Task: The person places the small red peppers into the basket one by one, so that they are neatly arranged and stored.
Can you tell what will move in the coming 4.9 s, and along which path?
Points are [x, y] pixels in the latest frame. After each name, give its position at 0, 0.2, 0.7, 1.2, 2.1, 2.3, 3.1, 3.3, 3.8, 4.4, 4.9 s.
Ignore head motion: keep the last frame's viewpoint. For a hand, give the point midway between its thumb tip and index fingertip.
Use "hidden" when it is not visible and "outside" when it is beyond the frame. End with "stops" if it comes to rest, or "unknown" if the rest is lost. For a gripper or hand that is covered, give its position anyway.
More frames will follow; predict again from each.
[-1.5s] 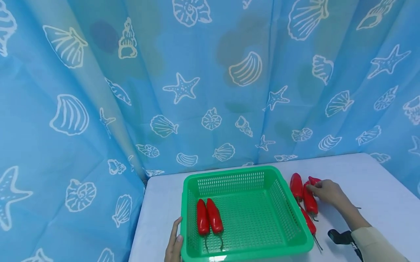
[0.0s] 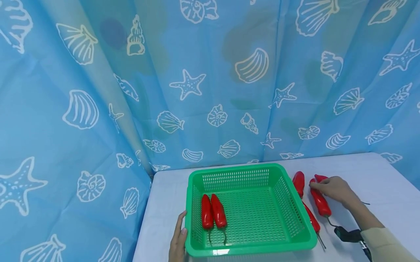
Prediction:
small red pepper: [320, 199] [320, 199] [317, 195] [313, 195] [300, 195] [297, 195] [286, 196] [283, 197] [276, 197] [269, 198] [260, 198]
right hand: [316, 186] [316, 185] [313, 181] [307, 180] [293, 180] [289, 180] [278, 181] [275, 181] [269, 181] [261, 182] [253, 184]

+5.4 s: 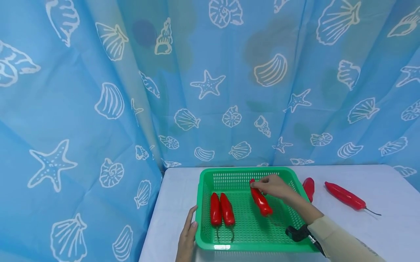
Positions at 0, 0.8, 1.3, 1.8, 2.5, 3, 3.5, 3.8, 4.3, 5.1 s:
small red pepper: [261, 199] [248, 203] [244, 204] [239, 205] stops
right hand: [256, 186] [244, 190] [241, 191] [238, 193] [239, 193] [238, 192] [249, 181] [262, 179] [293, 179] [312, 182]

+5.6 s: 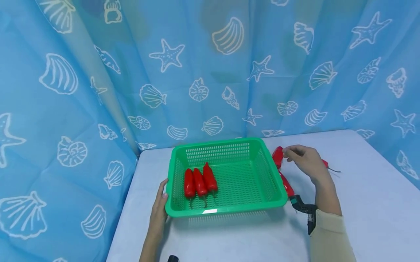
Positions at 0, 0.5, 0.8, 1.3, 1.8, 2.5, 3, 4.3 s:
right hand: [284, 150] [283, 158] [283, 161] [279, 166] [278, 168] [276, 172] [275, 174] [282, 169]

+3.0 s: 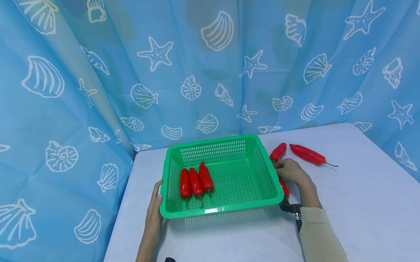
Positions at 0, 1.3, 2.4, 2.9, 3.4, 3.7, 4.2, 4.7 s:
small red pepper: [283, 185] [286, 180] [288, 172] [289, 161] [289, 161] [281, 163] [270, 163] [260, 160]
right hand: [272, 170] [278, 166] [286, 156] [292, 146] [290, 146] [281, 148] [269, 148] [258, 145]

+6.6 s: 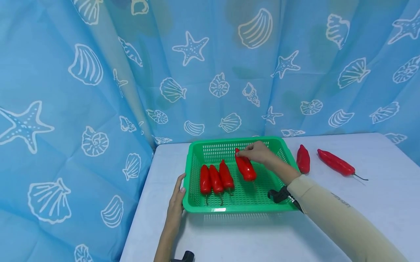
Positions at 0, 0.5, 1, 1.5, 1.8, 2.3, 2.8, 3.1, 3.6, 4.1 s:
small red pepper: [245, 166] [241, 170] [241, 171] [240, 172] stops
right hand: [241, 154] [237, 159] [238, 159] [238, 161] [238, 160] [238, 151] [261, 145] [272, 144] [294, 140] [303, 139]

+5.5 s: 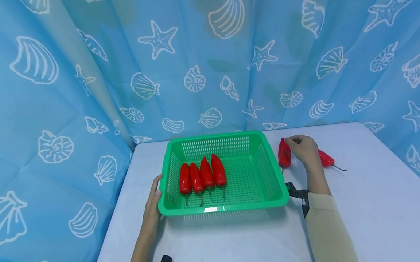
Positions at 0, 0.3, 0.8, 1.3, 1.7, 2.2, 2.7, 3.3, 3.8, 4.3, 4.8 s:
small red pepper: [284, 154] [284, 153] [287, 153] [286, 153] [285, 152] [284, 157] [285, 158] [287, 158] [288, 157] [288, 157] [292, 156]
right hand: [288, 140] [288, 143] [287, 147] [287, 149] [286, 148] [286, 151] [285, 153] [288, 151] [289, 148] [289, 147] [295, 144]

